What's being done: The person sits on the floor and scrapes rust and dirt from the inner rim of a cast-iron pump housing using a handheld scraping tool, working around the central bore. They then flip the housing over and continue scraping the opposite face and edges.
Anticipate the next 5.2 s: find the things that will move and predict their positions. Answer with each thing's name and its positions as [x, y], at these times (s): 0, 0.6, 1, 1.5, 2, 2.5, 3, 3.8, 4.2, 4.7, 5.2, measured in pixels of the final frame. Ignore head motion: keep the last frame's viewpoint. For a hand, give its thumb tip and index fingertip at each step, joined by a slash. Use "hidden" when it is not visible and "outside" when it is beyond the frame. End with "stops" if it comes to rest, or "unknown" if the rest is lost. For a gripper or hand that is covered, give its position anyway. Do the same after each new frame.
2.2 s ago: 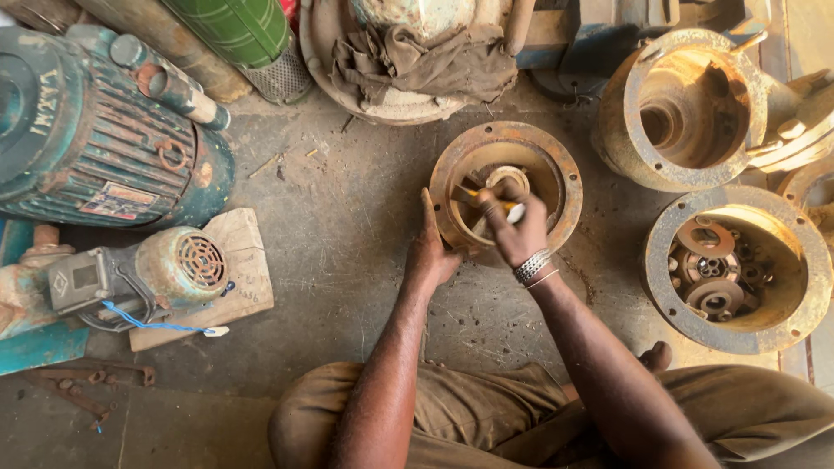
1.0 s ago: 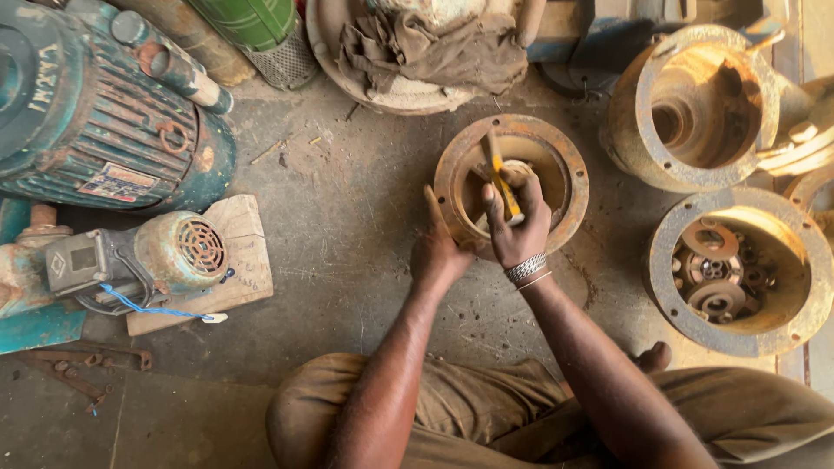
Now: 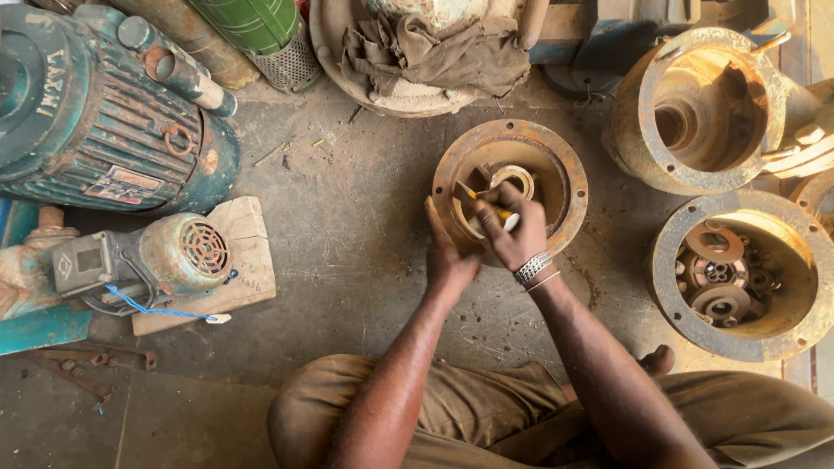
yellow-handled scraping tool: [485, 205] [489, 205] [494, 194] [489, 200] [480, 196] [482, 191] [488, 186] [494, 191] [483, 202] [484, 213] [491, 193]
left hand: [482, 247]/[425, 199] [478, 235]/[424, 201] [472, 234]/[427, 201] [476, 231]/[426, 188] [476, 236]/[424, 194] [478, 237]/[420, 196] [478, 238]/[421, 198] [479, 237]/[421, 199] stops
right hand: [478, 207]/[481, 207] [477, 205]/[481, 202] [488, 198]/[490, 192] [479, 201]/[482, 201] [475, 205]/[483, 200] [475, 200]/[482, 195] [481, 196]/[494, 194] [489, 196]/[500, 195] [474, 207]/[483, 195] [478, 208]/[477, 199] [489, 199]/[491, 197]

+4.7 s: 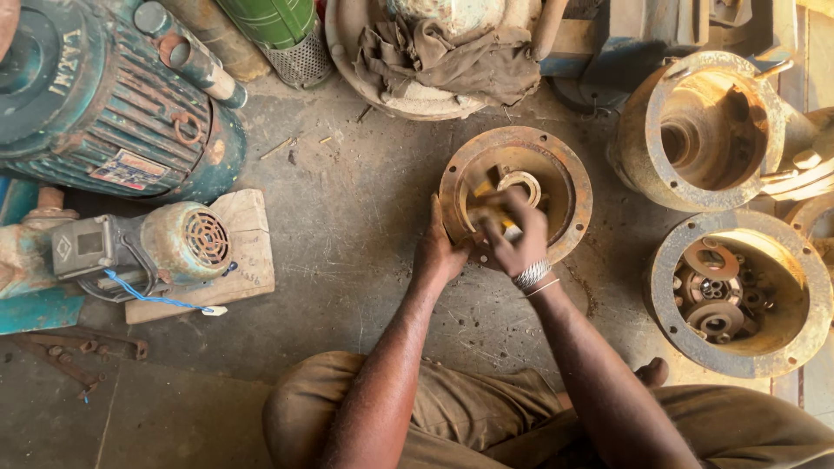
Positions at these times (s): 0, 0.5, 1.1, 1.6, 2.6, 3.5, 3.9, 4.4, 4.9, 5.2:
yellow-handled scraping tool: [493, 218] [500, 198] [490, 220] [504, 199] [499, 209] [497, 205] [491, 218] stops
left hand: [480, 239]/[429, 199] [483, 235]/[428, 194] [480, 238]/[427, 199] [482, 237]/[428, 195] [483, 234]/[428, 190] [490, 255]/[428, 192] stops
right hand: [487, 212]/[486, 203] [498, 203]/[500, 201] [486, 213]/[490, 205] [503, 202]/[505, 204] [490, 211]/[490, 211] [494, 209]/[493, 209] [483, 217]/[483, 216] [480, 212]/[485, 208] [478, 218]/[485, 216] [481, 224]/[486, 218]

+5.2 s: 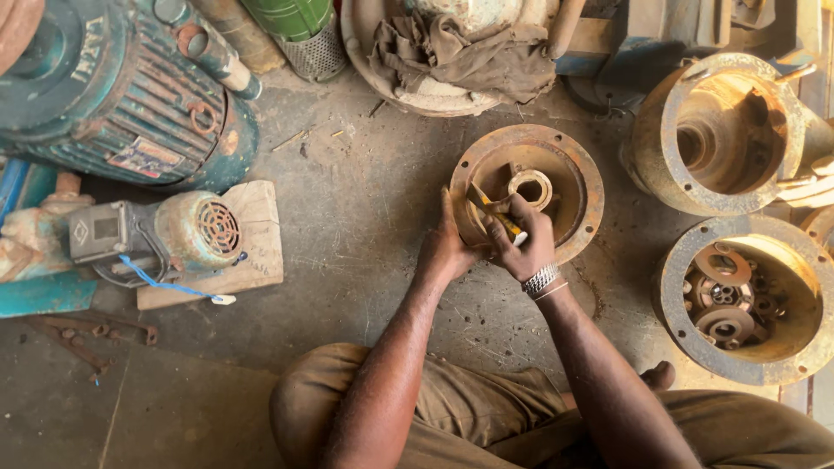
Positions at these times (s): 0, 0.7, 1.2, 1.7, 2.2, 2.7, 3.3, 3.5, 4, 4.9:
yellow-handled scraping tool: [498, 214] [522, 203] [506, 213] [498, 212] [508, 210] [514, 200] [514, 201] [514, 206] [506, 229] [494, 215]
left hand: [496, 253]/[440, 192] [499, 251]/[440, 189] [498, 253]/[439, 188] [493, 253]/[438, 190] [491, 250]/[438, 191] [497, 247]/[438, 186] [488, 235]/[439, 179] [490, 233]/[442, 181] [485, 226]/[442, 181] [490, 250]/[438, 185]
right hand: [493, 220]/[498, 215] [512, 205]/[514, 204] [499, 215]/[495, 213] [493, 218]/[500, 214] [506, 211]/[498, 207] [506, 207]/[512, 200] [511, 206]/[516, 206] [506, 209]/[508, 209] [493, 223]/[493, 216] [489, 217]/[489, 216]

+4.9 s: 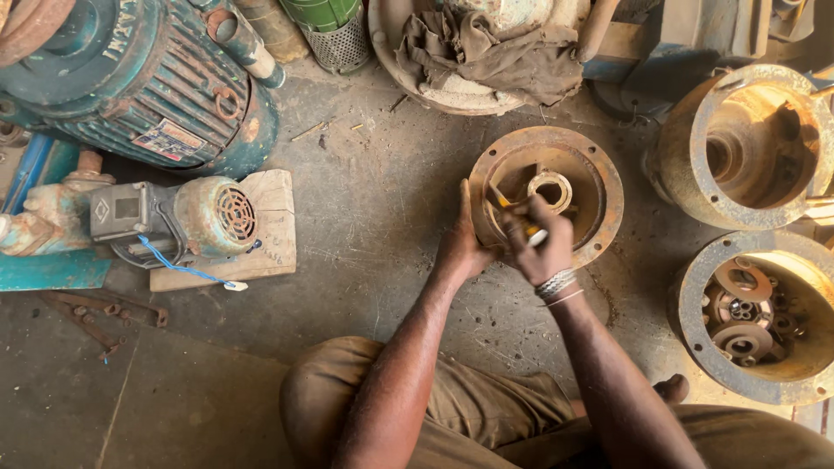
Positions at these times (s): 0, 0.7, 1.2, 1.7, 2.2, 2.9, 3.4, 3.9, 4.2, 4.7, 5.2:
yellow-handled scraping tool: [516, 216] [537, 204] [534, 207] [524, 218] [515, 216] [524, 209] [531, 204] [529, 212] [533, 209] [530, 214] [522, 224]
right hand: [512, 218]/[511, 217] [531, 207]/[539, 209] [527, 211]/[531, 209] [516, 216]/[517, 216] [508, 220]/[509, 221] [520, 212]/[518, 211] [522, 210]/[530, 210] [522, 213]/[521, 214] [527, 210]/[527, 209] [523, 214]/[523, 214] [510, 224]/[509, 223]

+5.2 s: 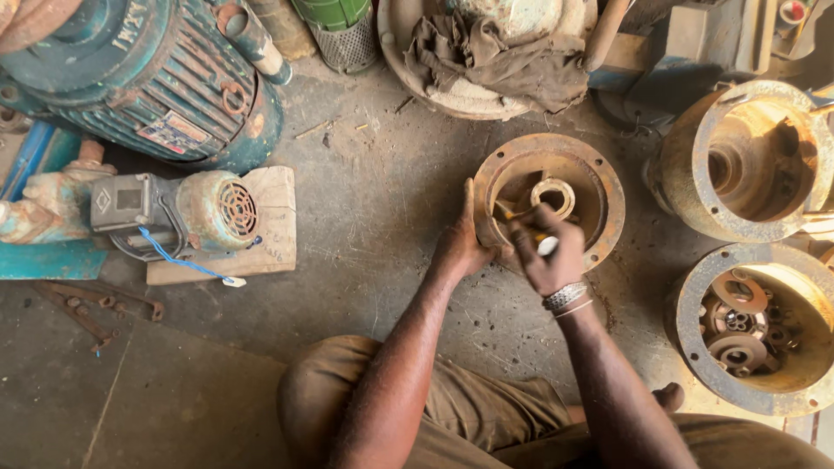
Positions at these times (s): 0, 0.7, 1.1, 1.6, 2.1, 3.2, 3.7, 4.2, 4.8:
yellow-handled scraping tool: [526, 228] [537, 213] [526, 221] [541, 214] [529, 223] [533, 219] [525, 224] [530, 219] [534, 216]
right hand: [514, 228]/[514, 227] [529, 211]/[531, 214] [526, 219]/[524, 218] [536, 211]/[539, 215] [519, 221]/[521, 224] [524, 218]/[529, 219] [516, 222]/[518, 226] [528, 216]/[533, 217] [529, 214]/[536, 221]

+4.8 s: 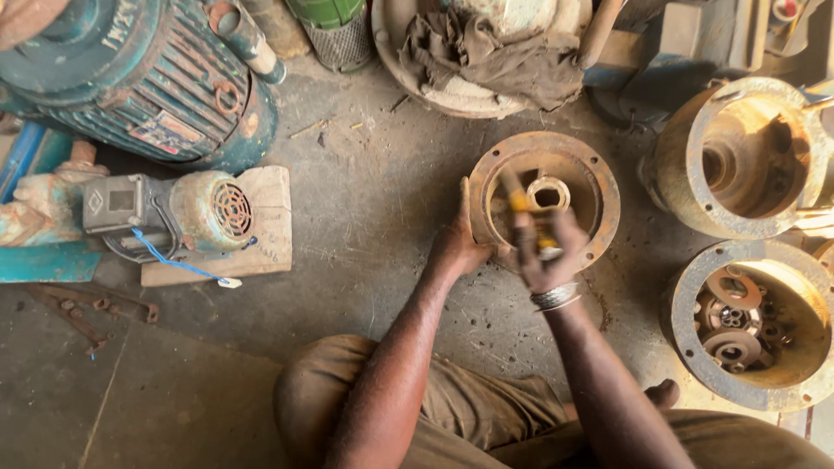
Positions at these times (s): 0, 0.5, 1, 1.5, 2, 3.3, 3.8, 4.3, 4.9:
yellow-handled scraping tool: [529, 215] [513, 252] [600, 347] [583, 391] [586, 404] [538, 385] [603, 291] [600, 275] [616, 280]
left hand: [505, 249]/[457, 178] [496, 249]/[456, 184] [514, 271]/[476, 205] [546, 277]/[519, 225] [555, 276]/[518, 230] [531, 279]/[500, 229] [512, 329]/[474, 273] [539, 313]/[483, 255] [556, 320]/[525, 286]
right hand: [524, 213]/[531, 219] [482, 249]/[505, 236] [586, 360]/[598, 340] [574, 412]/[583, 385] [597, 429]/[583, 405] [527, 417]/[531, 391] [589, 286]/[600, 274] [569, 280]/[582, 269] [604, 292]/[616, 267]

